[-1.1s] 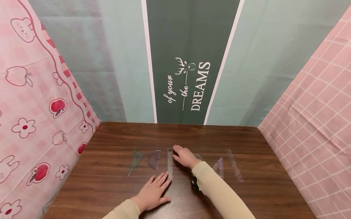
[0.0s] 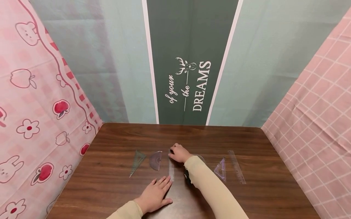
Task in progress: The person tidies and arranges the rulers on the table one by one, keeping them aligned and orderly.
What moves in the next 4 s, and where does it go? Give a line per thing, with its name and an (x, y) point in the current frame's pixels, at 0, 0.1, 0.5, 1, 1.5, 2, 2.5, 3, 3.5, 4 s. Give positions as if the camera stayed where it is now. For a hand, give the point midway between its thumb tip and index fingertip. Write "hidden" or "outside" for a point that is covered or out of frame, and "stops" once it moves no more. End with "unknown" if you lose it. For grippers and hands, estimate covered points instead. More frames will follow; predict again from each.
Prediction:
clear straight ruler with dark label: (172, 165) (172, 165) (171, 166) (171, 166) (171, 165) (170, 166) (170, 169) (169, 170) (164, 173) (157, 179)
left hand: (176, 194) (176, 194) (175, 195) (176, 195) (175, 196) (171, 182) (168, 185) (167, 187) (162, 191) (154, 197)
right hand: (172, 153) (172, 153) (171, 153) (173, 154) (173, 151) (175, 150) (176, 151) (175, 154) (171, 156) (163, 160)

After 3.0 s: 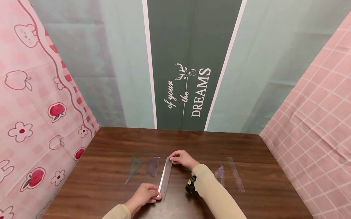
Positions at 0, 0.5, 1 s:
clear straight ruler with dark label: (165, 178) (160, 181) (152, 188)
left hand: (163, 196) (158, 200) (149, 206)
right hand: (172, 161) (168, 163) (160, 168)

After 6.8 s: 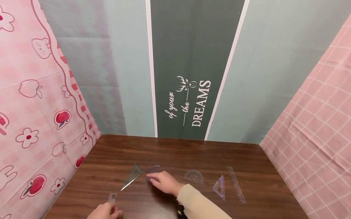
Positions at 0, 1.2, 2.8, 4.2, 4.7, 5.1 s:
left hand: (123, 218) (211, 215) (248, 217) outside unknown
right hand: (150, 180) (223, 168) (236, 171) (235, 173) (242, 170) (246, 165)

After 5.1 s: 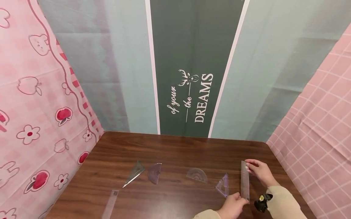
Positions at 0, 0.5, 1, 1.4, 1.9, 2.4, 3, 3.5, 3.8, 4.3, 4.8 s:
clear straight ruler with markings: (245, 182) (241, 179) (232, 176) (222, 181) (215, 182) (209, 183) (199, 182) (191, 181) (187, 181) (180, 182) (172, 185)
left hand: (251, 204) (240, 193) (229, 186) (220, 188) (210, 188) (203, 188) (193, 186) (184, 186) (179, 186) (170, 187) (161, 189)
right hand: (252, 165) (247, 162) (240, 160) (230, 162) (223, 165) (217, 165) (207, 164) (200, 163) (196, 163) (189, 164) (181, 166)

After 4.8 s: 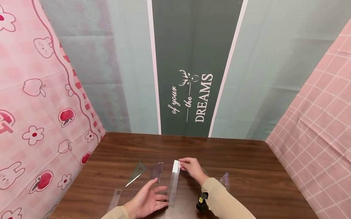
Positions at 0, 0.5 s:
clear straight ruler with markings: (174, 183) (165, 186)
left hand: (164, 187) (155, 188)
right hand: (182, 164) (175, 166)

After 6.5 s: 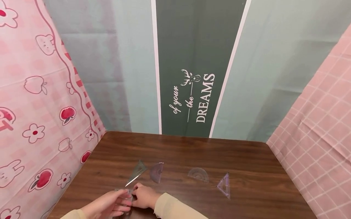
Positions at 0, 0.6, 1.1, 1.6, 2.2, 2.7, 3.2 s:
left hand: (130, 199) (135, 190) (138, 182) (144, 179) (167, 179) (196, 178) (216, 182)
right hand: (133, 203) (135, 201) (141, 191) (151, 186) (169, 179) (201, 172) (225, 169)

